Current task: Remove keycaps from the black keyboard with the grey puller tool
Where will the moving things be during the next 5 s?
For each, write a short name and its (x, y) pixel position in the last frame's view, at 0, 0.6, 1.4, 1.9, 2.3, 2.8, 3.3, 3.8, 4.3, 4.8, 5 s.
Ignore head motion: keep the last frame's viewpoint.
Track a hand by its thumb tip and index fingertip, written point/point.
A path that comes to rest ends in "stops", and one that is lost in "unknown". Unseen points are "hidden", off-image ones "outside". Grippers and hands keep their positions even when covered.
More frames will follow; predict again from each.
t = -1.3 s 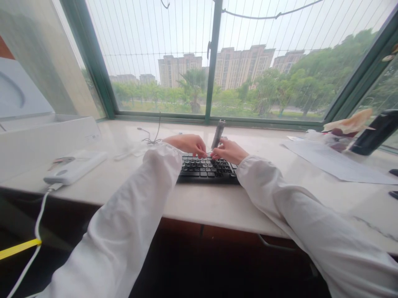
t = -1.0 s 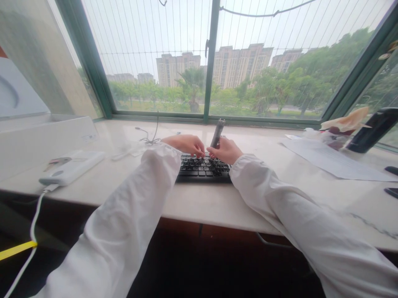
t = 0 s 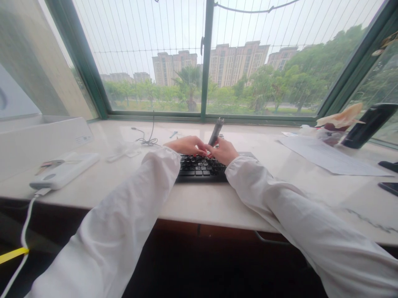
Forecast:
left hand: (207, 156)/(207, 156) (206, 154)/(207, 155) (199, 157)/(200, 155) (200, 159)/(204, 156) (202, 158)/(203, 157) (200, 158)/(199, 156) (201, 158)/(203, 157) stops

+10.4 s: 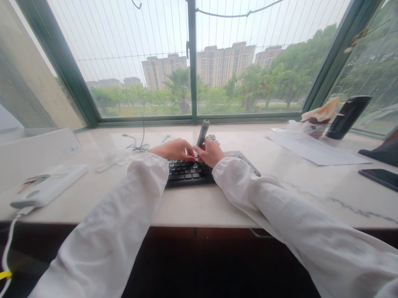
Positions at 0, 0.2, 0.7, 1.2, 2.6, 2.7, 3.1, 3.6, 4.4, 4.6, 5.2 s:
left hand: (194, 161)/(193, 160) (194, 160)/(196, 158) (197, 156)/(195, 155) (197, 156)/(195, 156) (195, 161)/(193, 159) (195, 161)/(195, 159) (194, 161)/(195, 160) (193, 160)/(187, 160) (197, 161)/(193, 160) (197, 161)/(194, 160) (191, 153)/(196, 156)
right hand: (194, 147)/(196, 147) (194, 147)/(196, 148) (193, 146)/(197, 148) (194, 146)/(197, 147) (193, 147)/(196, 148) (192, 147)/(196, 148) (190, 147)/(197, 147) (192, 148)/(196, 148) (200, 140)/(201, 143) (202, 140)/(203, 144) (192, 146)/(196, 151)

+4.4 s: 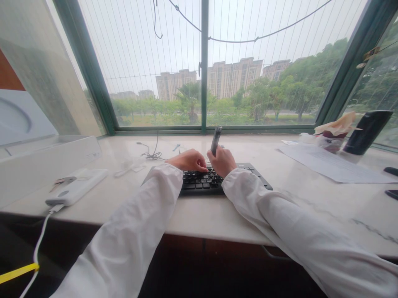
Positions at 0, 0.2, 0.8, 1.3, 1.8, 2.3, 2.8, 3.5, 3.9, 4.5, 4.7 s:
grey keycap puller tool: (215, 144) (217, 144) (211, 148) (211, 148) (210, 148) (211, 148) (210, 149) stops
left hand: (207, 172)/(203, 170) (207, 172)/(204, 170) (202, 163)/(206, 166) (206, 171)/(203, 169) (205, 171)/(202, 169) (205, 171)/(203, 169) (206, 172)/(203, 168) (201, 171)/(204, 170) stops
right hand: (210, 151)/(211, 153) (213, 151)/(213, 154) (203, 157)/(206, 161) stops

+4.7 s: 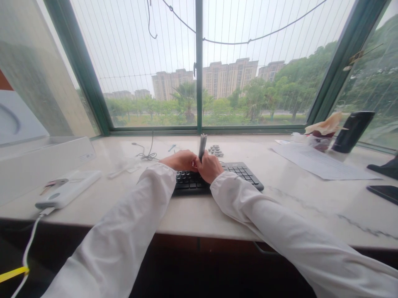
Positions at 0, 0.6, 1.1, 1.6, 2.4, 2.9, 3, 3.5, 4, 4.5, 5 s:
grey keycap puller tool: (202, 149) (200, 150) (200, 150) (214, 139) (222, 142) (216, 143) (215, 144) (217, 142) (235, 139) (229, 139) (234, 139)
small black keycap: hidden hidden hidden (201, 167) (202, 157) (203, 153) (203, 153) (204, 151) (195, 153) (196, 150) (207, 146)
left hand: (195, 170)/(194, 170) (195, 170)/(192, 170) (196, 169)/(196, 169) (201, 169)/(198, 167) (199, 161)/(199, 158) (202, 156)/(201, 153) (202, 156)/(201, 153) (203, 155)/(203, 152) (194, 156)/(193, 154) (195, 151)/(192, 151) (207, 147)/(204, 146)
right hand: (198, 157)/(201, 158) (197, 158)/(200, 158) (198, 158)/(200, 159) (208, 145)/(209, 147) (212, 150)/(212, 149) (204, 152)/(205, 154) (204, 153)/(206, 155) (207, 150)/(208, 153) (231, 145)/(232, 146) (229, 143)/(229, 143) (234, 144)/(235, 144)

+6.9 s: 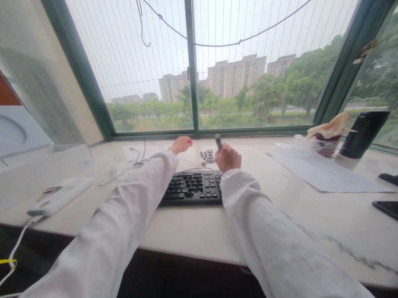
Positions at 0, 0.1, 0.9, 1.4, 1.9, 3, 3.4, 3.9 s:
grey keycap puller tool: (220, 147) (218, 147) (203, 151) (193, 156) stops
left hand: (193, 146)/(192, 145) (188, 145)/(188, 144) (181, 168)/(181, 160) (176, 171)/(180, 171) (177, 175)/(182, 174) (179, 180)/(179, 178) stops
right hand: (219, 150)/(220, 151) (217, 150)/(219, 150) (189, 156)/(194, 161) (183, 165)/(187, 169) (186, 166)/(187, 169) (185, 166)/(187, 173) stops

